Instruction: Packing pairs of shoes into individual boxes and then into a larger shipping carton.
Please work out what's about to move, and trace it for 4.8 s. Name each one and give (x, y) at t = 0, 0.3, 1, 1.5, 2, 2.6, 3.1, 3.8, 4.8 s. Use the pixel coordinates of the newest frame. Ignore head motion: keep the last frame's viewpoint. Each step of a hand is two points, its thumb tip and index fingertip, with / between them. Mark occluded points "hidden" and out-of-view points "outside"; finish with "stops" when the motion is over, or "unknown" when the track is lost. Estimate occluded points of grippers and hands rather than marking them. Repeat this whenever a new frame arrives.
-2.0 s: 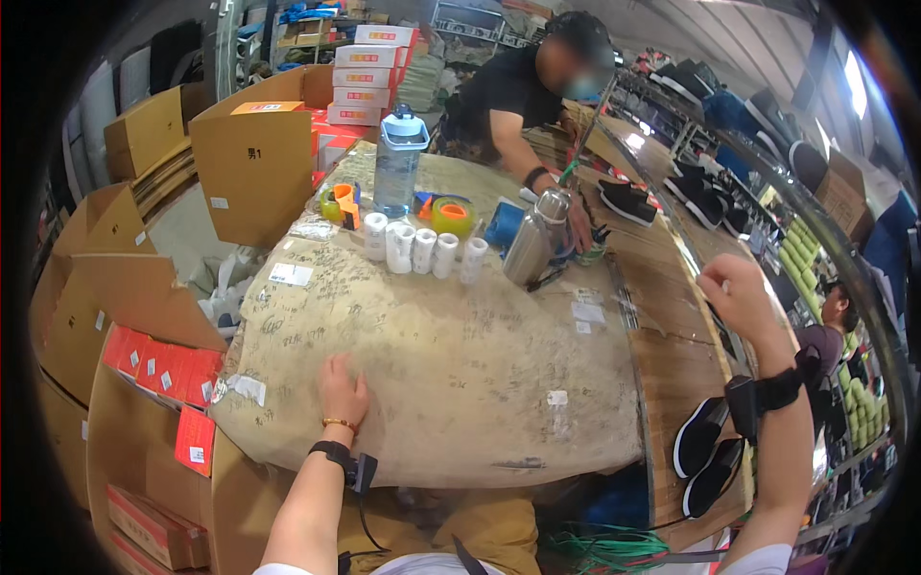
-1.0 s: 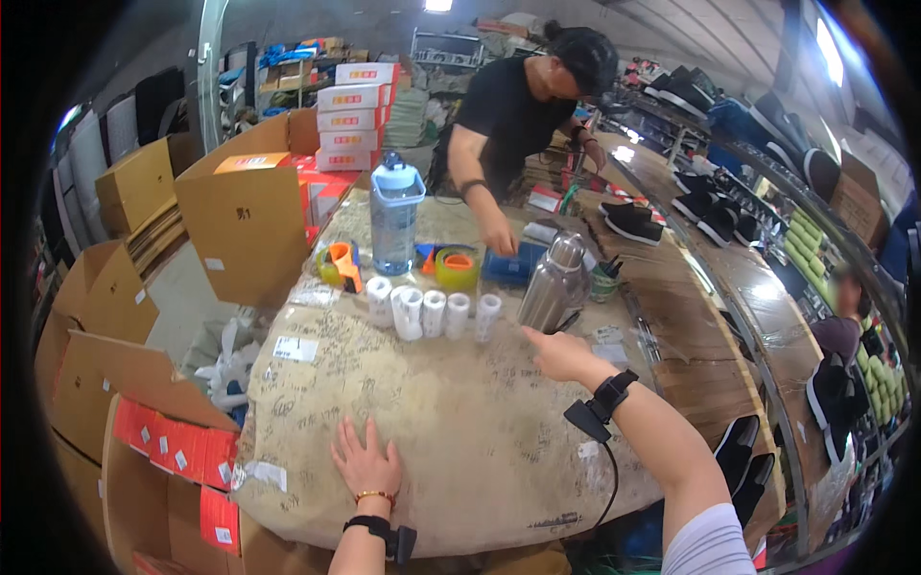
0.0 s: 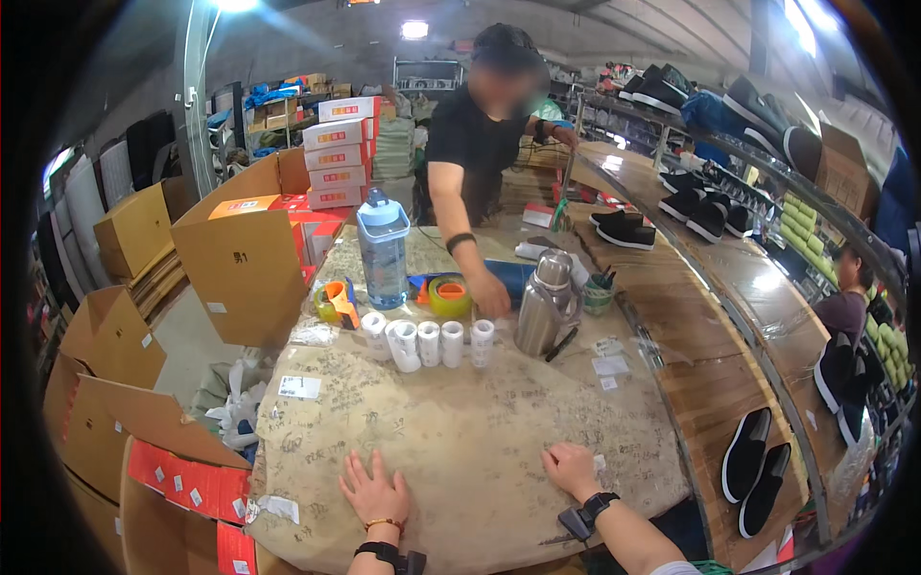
left hand: (397, 477)/(374, 454) (395, 476)/(372, 453) (400, 477)/(376, 455) (408, 482)/(384, 457) (455, 506)/(447, 473) (447, 516)/(445, 485) outside unknown
right hand: (545, 453)/(554, 460) (545, 454)/(552, 460) (546, 454)/(555, 460) (551, 455)/(558, 457) (549, 464)/(558, 459) (546, 476)/(556, 471) outside (422, 535)/(424, 533) outside

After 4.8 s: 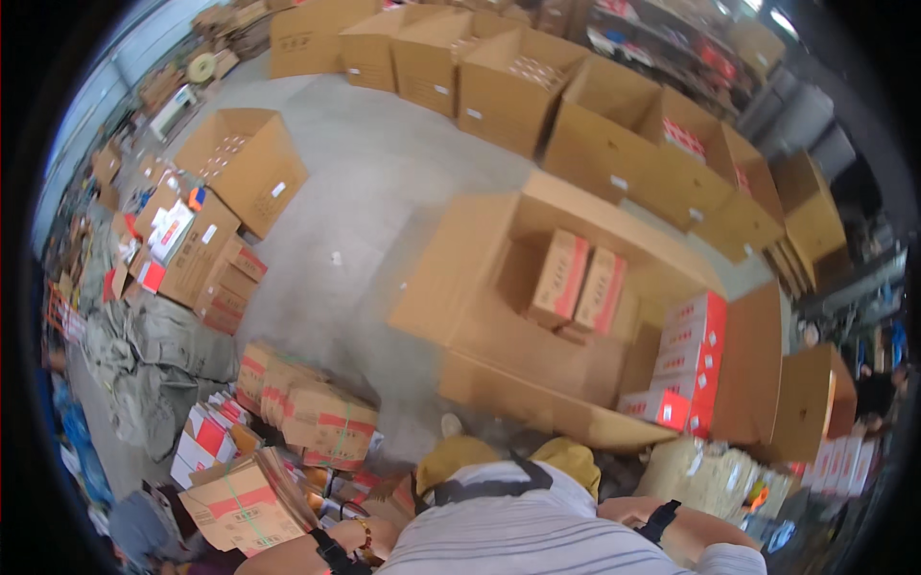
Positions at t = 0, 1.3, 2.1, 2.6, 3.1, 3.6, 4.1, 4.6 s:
black cable with blue connector: hidden hidden hidden (644, 174) (644, 174) (644, 174) (576, 127) (619, 157)
left hand: (398, 567)/(406, 560) (243, 230)/(245, 228) (397, 85)/(406, 87) (457, 55)/(465, 58) (554, 50)/(562, 55) (595, 86)/(610, 99) (630, 83)/(626, 89) (630, 87)/(626, 90)
right hand: (602, 533)/(606, 529) (302, 208)/(303, 211) (419, 104)/(422, 106) (480, 70)/(483, 71) (586, 76)/(602, 76) (627, 103)/(627, 106) (609, 78)/(620, 79) (634, 113)/(639, 127)

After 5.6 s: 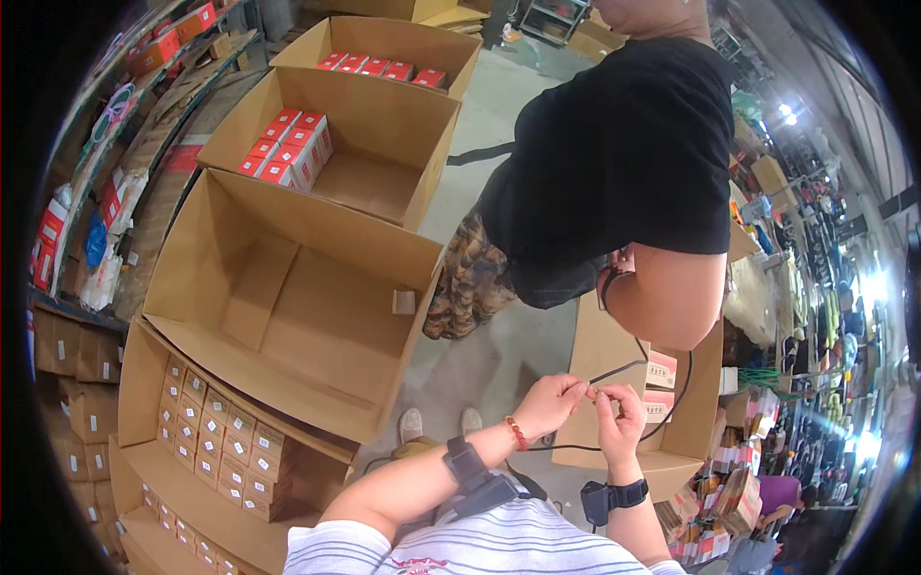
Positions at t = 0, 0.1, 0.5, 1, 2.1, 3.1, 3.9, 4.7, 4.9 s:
black cable with blue connector: (604, 377) (605, 377) (559, 371) (515, 346) (528, 339) (498, 348) (487, 363) (514, 379) (537, 347)
left hand: (583, 384)/(588, 397) (583, 384)/(588, 397) (585, 373)/(591, 382) (602, 326)/(603, 328) (590, 290)/(594, 301) (561, 348)/(557, 348) (595, 319)/(585, 297) (615, 330)/(614, 292) (597, 325)/(596, 297)
right hand: (600, 397)/(601, 393) (602, 401)/(604, 397) (633, 445)/(626, 431) (678, 359)/(671, 358) (637, 302)/(634, 299) (601, 299)/(595, 284) (609, 287)/(613, 283) (590, 283)/(588, 284) (619, 288)/(620, 291)

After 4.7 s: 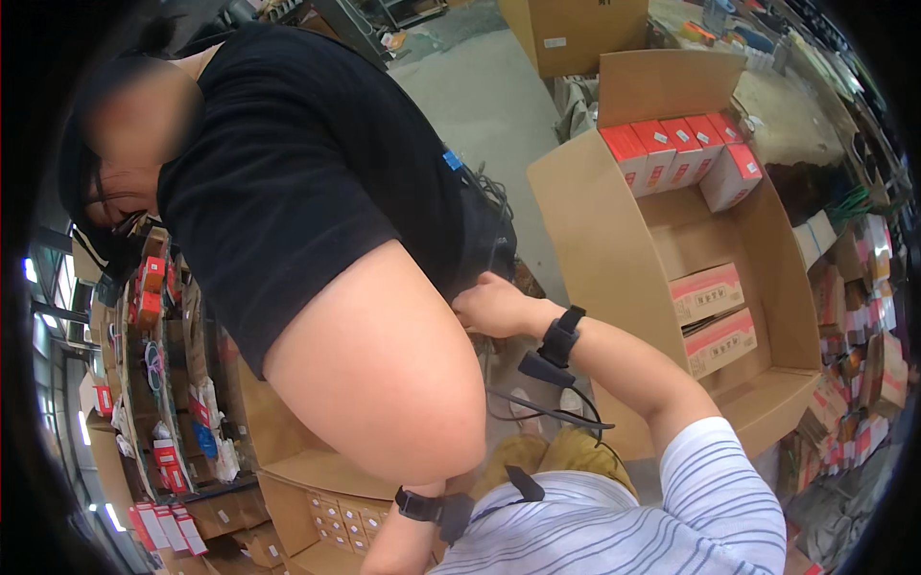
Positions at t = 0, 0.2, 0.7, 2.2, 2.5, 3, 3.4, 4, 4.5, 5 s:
black cable with blue connector: (518, 402) (537, 354) (529, 304) (358, 423) (449, 367) (483, 327) (479, 332) (485, 343) (475, 374) (480, 390)
left hand: (470, 389)/(441, 351) (442, 395)/(423, 369) (504, 303)/(490, 292) (466, 291)/(473, 295) (488, 265)/(492, 266) (452, 275)/(449, 276) (448, 287)/(437, 286) (449, 288)/(438, 285) (454, 310)/(452, 309) (446, 325)/(428, 326)
right hand: (460, 323)/(469, 317) (520, 291)/(527, 290) (506, 285)/(509, 279) (358, 338)/(363, 349) (486, 292)/(485, 289) (479, 247)/(458, 235) (475, 253)/(459, 247) (467, 276)/(458, 275) (448, 284)/(433, 284) (455, 302)/(451, 295)

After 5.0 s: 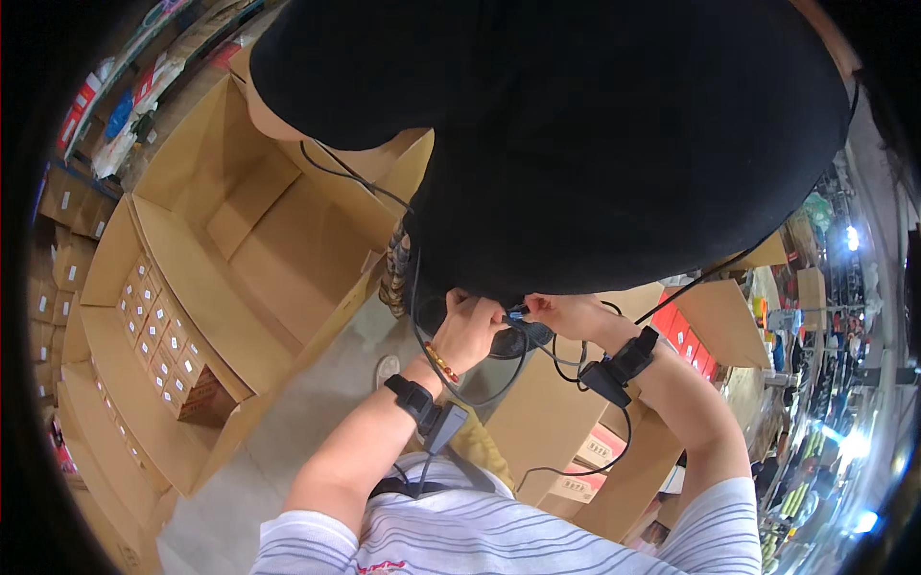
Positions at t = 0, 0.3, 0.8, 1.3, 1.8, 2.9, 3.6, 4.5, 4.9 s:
black cable with blue connector: (475, 402) (466, 401) (451, 351) (475, 318) (458, 358) (452, 327) (445, 336) (431, 341) (439, 340)
left hand: (502, 324)/(495, 313) (503, 324)/(495, 311) (508, 327)/(501, 315) (514, 321)/(507, 315) (512, 321)/(507, 317) (506, 319)/(515, 317) (492, 325)/(497, 313) (489, 330)/(492, 310) (494, 318)/(486, 314)
right hand: (532, 320)/(536, 312) (524, 322)/(523, 305) (532, 316)/(532, 289) (535, 317)/(546, 306) (535, 314)/(542, 312) (537, 318)/(539, 309) (524, 324)/(521, 304) (516, 318)/(517, 299) (521, 318)/(526, 301)

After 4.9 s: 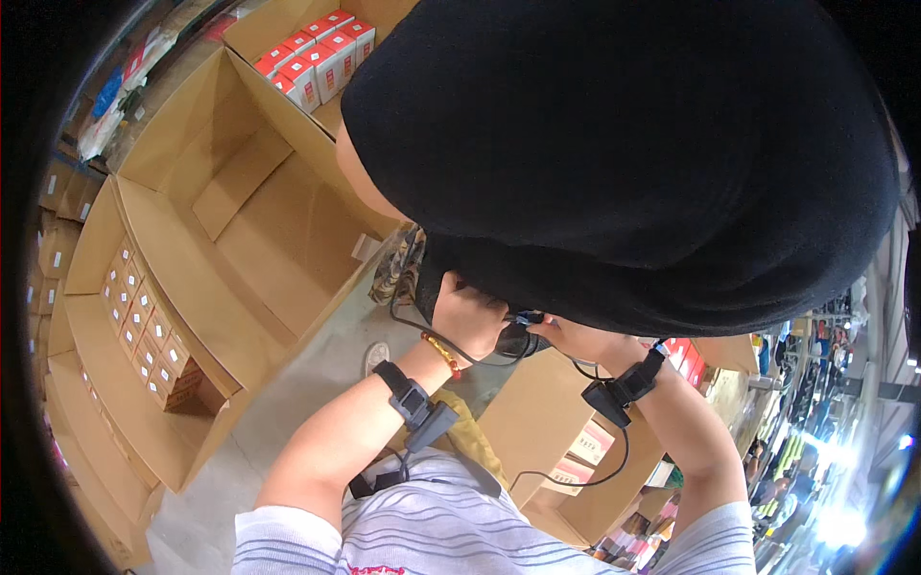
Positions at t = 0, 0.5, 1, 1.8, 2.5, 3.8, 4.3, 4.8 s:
black cable with blue connector: (446, 345) (458, 351) (454, 340) (456, 336) (450, 337) (404, 372) (418, 366) (418, 366)
left hand: (504, 321)/(496, 316) (508, 322)/(505, 318) (489, 323)/(499, 310) (497, 316)/(495, 312) (484, 322)/(499, 302) (448, 357)/(439, 298) (323, 384)/(322, 374) (299, 451)/(302, 427)
right hand: (534, 324)/(540, 306) (533, 323)/(531, 305) (519, 327)/(521, 307) (527, 320)/(529, 301) (516, 328)/(515, 302) (509, 337)/(515, 296) (479, 469)/(479, 454) (451, 525)/(454, 514)

